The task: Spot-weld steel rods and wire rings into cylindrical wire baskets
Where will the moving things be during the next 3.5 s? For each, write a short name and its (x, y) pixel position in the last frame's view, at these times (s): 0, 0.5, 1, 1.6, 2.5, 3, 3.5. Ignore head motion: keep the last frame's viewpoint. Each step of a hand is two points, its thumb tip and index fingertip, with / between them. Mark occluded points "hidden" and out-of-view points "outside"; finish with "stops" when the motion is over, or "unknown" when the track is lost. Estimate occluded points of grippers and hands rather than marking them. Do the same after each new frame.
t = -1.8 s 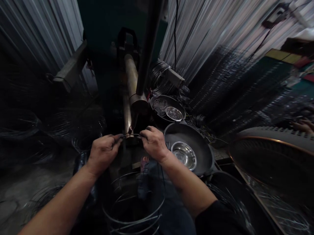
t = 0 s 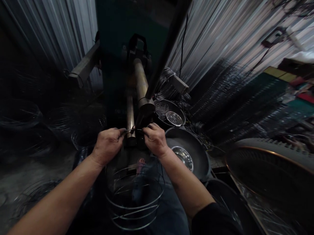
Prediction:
cylindrical wire basket: (134, 181) (135, 186) (139, 192) (142, 191) (143, 182) (142, 184) (138, 185)
left hand: (127, 132)/(126, 130) (125, 132)/(128, 130) (125, 132)/(127, 132) (125, 133)/(127, 133) (122, 134)/(122, 136) (123, 137)/(122, 135) (125, 135)/(123, 133)
right hand: (147, 131)/(142, 135) (147, 131)/(140, 132) (148, 131)/(141, 129) (148, 130)/(141, 128) (149, 133)/(149, 129) (150, 134)/(152, 133) (152, 134)/(154, 134)

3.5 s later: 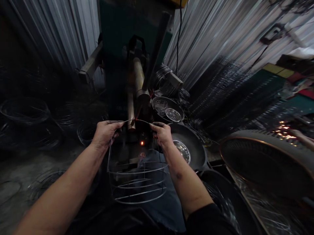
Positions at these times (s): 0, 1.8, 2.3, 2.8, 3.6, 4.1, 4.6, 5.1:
cylindrical wire basket: (137, 164) (131, 168) (128, 169) (129, 169) (129, 164) (126, 158) (125, 158) (135, 162)
short steel rod: hidden hidden hidden hidden hidden (151, 152) (139, 149) (143, 156)
left hand: (125, 124)/(124, 123) (112, 130)/(114, 131) (107, 169)/(110, 169) (114, 169)/(110, 176) (116, 161)/(113, 171) (112, 159)/(109, 168) (109, 164)/(107, 163) (135, 165)/(136, 156)
right hand: (149, 124)/(151, 125) (151, 127)/(152, 130) (157, 145)/(155, 144) (173, 155)/(173, 152) (177, 152)/(178, 152) (155, 151)/(155, 155) (141, 150)/(141, 152) (146, 156)/(146, 157)

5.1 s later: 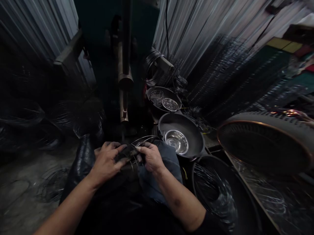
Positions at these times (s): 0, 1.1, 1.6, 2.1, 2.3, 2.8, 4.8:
cylindrical wire basket: (127, 154) (113, 127) (112, 124) (110, 125) (109, 126) (120, 145) hidden
short steel rod: (134, 147) (125, 118) (125, 115) hidden hidden hidden hidden
left hand: (128, 157)/(128, 148) (119, 127)/(119, 121) (119, 121)/(119, 119) (119, 116)/(116, 116) (118, 116)/(116, 115) (112, 131)/(113, 128) unknown
right hand: (136, 147)/(137, 148) (126, 121)/(128, 123) (125, 115)/(128, 117) (118, 134)/(121, 132) (117, 140)/(119, 137) (132, 162)/(133, 155) (181, 146)/(182, 147)

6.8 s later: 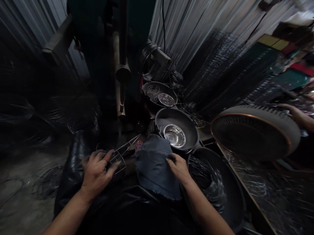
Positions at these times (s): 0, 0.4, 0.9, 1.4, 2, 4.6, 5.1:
cylindrical wire basket: (114, 159) (115, 139) (113, 131) (107, 122) (108, 116) outside hidden
short steel rod: hidden (138, 136) (124, 127) (121, 118) (121, 108) hidden hidden
left hand: (117, 160)/(113, 151) (120, 143)/(118, 135) (117, 134)/(116, 125) (116, 124)/(115, 115) (117, 114)/(117, 112) outside unknown
right hand: (169, 159)/(167, 156) (142, 139)/(141, 141) (124, 129)/(124, 131) (121, 119)/(122, 121) (120, 108)/(122, 112) outside unknown

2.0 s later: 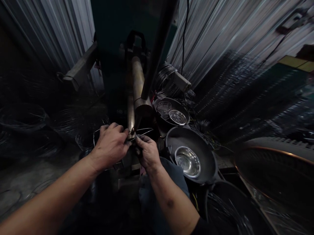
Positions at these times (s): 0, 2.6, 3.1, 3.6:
cylindrical wire basket: (120, 144) outside hidden hidden
left hand: (130, 141)/(129, 137) outside unknown
right hand: (135, 137)/(136, 139) outside unknown

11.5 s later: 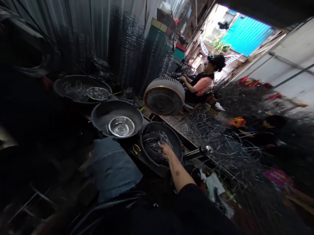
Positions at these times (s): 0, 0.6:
steel wire ring: (156, 145) (164, 158)
right hand: (156, 142)/(158, 143) (163, 139)/(164, 141)

